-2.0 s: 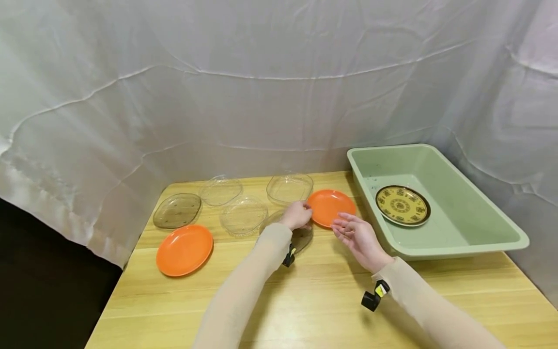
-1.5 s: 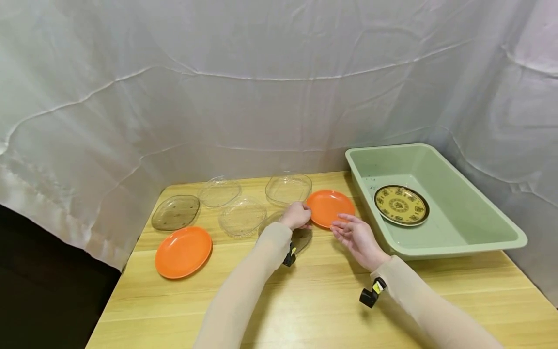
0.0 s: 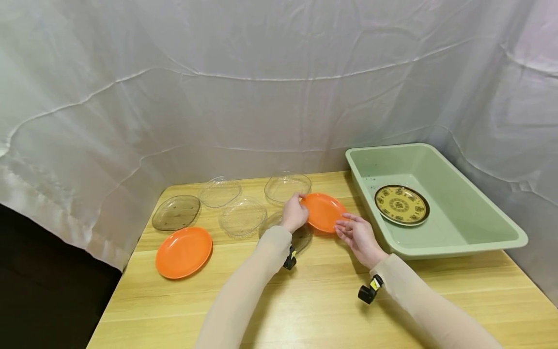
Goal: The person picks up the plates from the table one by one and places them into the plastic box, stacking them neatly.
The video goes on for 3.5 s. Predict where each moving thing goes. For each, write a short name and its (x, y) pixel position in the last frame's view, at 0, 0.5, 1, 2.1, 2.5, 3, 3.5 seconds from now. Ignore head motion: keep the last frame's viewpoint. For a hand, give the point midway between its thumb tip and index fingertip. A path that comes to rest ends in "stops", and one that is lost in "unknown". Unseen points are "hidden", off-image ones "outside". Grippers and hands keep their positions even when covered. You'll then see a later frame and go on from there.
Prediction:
orange plate: (323, 212) (313, 210) (303, 213) (305, 216) (307, 214) (312, 208) (322, 200)
left hand: (306, 201) (293, 198) (285, 197) (286, 197) (284, 196) (284, 196) (293, 196)
right hand: (345, 219) (341, 214) (333, 210) (324, 209) (326, 209) (333, 206) (341, 199)

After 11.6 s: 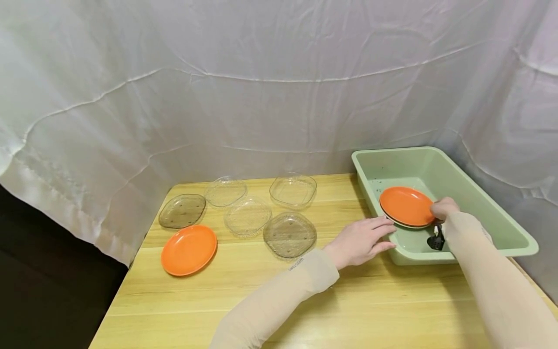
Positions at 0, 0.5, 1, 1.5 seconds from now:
left hand: (396, 237) (395, 233) (349, 211) (299, 202)

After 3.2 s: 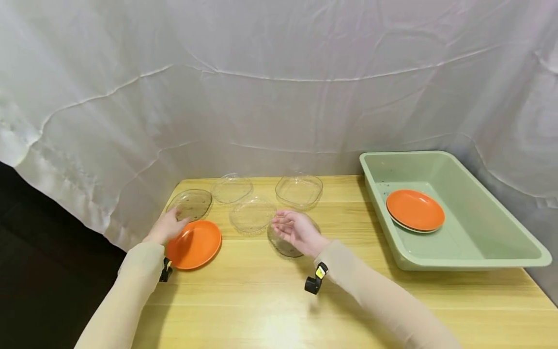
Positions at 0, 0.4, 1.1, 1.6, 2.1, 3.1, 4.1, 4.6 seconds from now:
orange plate: (194, 244) (194, 244) (194, 245) (194, 245) (198, 248) (202, 245) (216, 235) (241, 225)
left hand: (187, 214) (182, 226) (184, 232) (185, 236) (186, 239) (194, 230) (213, 218) (236, 210)
right hand: (279, 216) (275, 222) (271, 227) (269, 230) (267, 232) (268, 235) (284, 230) (299, 226)

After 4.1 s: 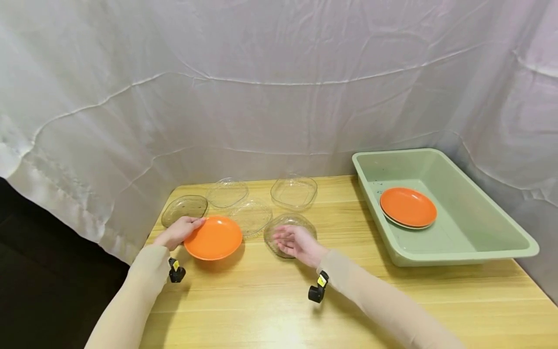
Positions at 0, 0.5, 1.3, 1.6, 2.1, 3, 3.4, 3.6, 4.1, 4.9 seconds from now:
orange plate: (213, 238) (237, 227) (273, 218) (283, 214) (294, 215) (300, 219) (303, 222) (304, 223) (306, 222) (310, 220)
left hand: (209, 223) (232, 213) (263, 201) (269, 200) (278, 202) (282, 208) (286, 209) (288, 209) (289, 210) (285, 205)
right hand: (280, 231) (295, 227) (311, 220) (314, 218) (318, 215) (320, 212) (318, 217) (319, 219) (321, 219) (327, 218)

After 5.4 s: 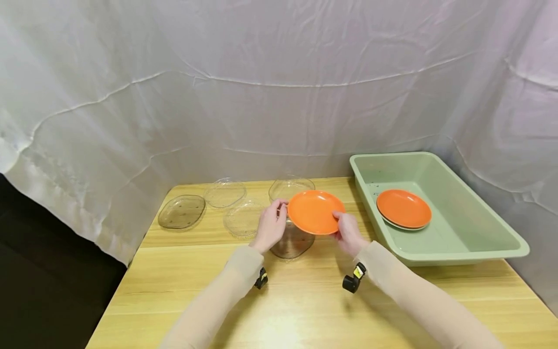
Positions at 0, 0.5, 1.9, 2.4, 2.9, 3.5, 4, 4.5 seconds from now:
orange plate: (316, 212) (329, 201) hidden hidden (414, 187) (412, 196) (410, 199) (409, 202)
left hand: (289, 204) (300, 204) (377, 221) (392, 234) stops
right hand: (333, 212) (346, 201) unknown

